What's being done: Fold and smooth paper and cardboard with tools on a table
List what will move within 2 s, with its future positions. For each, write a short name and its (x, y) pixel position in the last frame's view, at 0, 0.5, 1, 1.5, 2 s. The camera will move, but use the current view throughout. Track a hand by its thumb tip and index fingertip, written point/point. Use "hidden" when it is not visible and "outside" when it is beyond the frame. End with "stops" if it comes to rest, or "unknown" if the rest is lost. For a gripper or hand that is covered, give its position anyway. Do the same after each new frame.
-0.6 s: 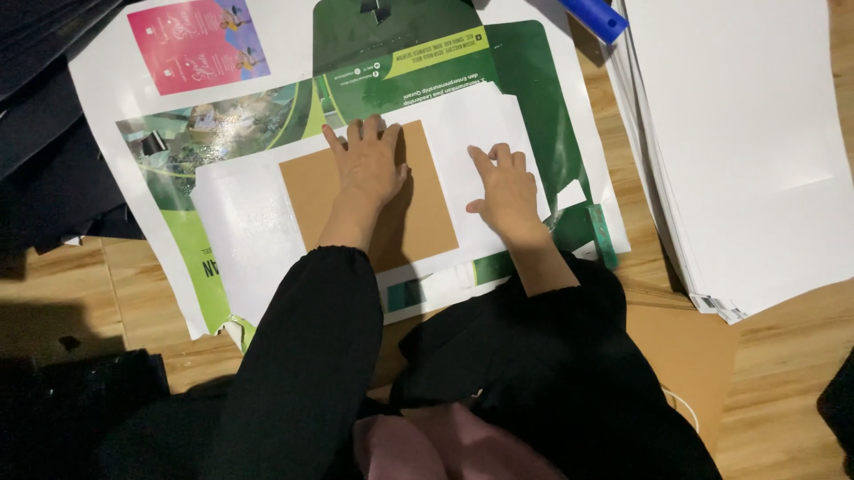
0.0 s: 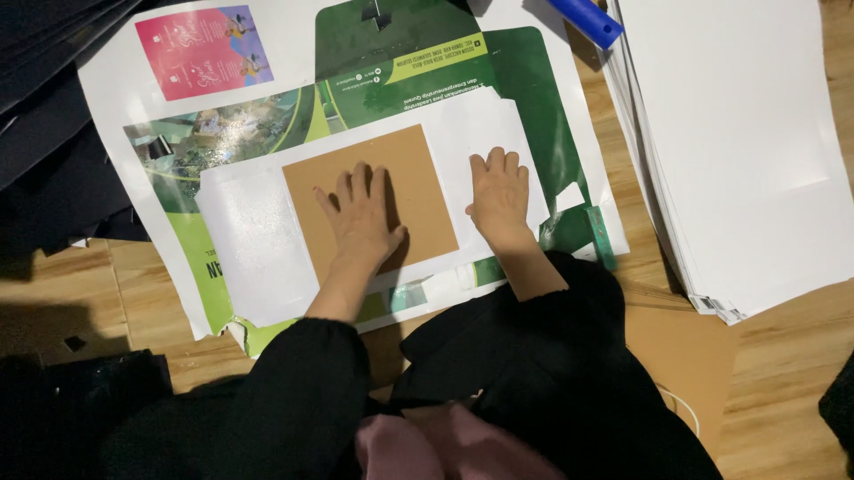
left hand: (398, 229)/(377, 169) (381, 223)/(345, 183) (371, 217)/(338, 181) (365, 210)/(336, 176) (361, 212)/(337, 180)
right hand: (476, 209)/(476, 162) (369, 211)/(384, 162) (364, 214)/(378, 163) (368, 194)/(380, 153) (365, 198)/(386, 152)

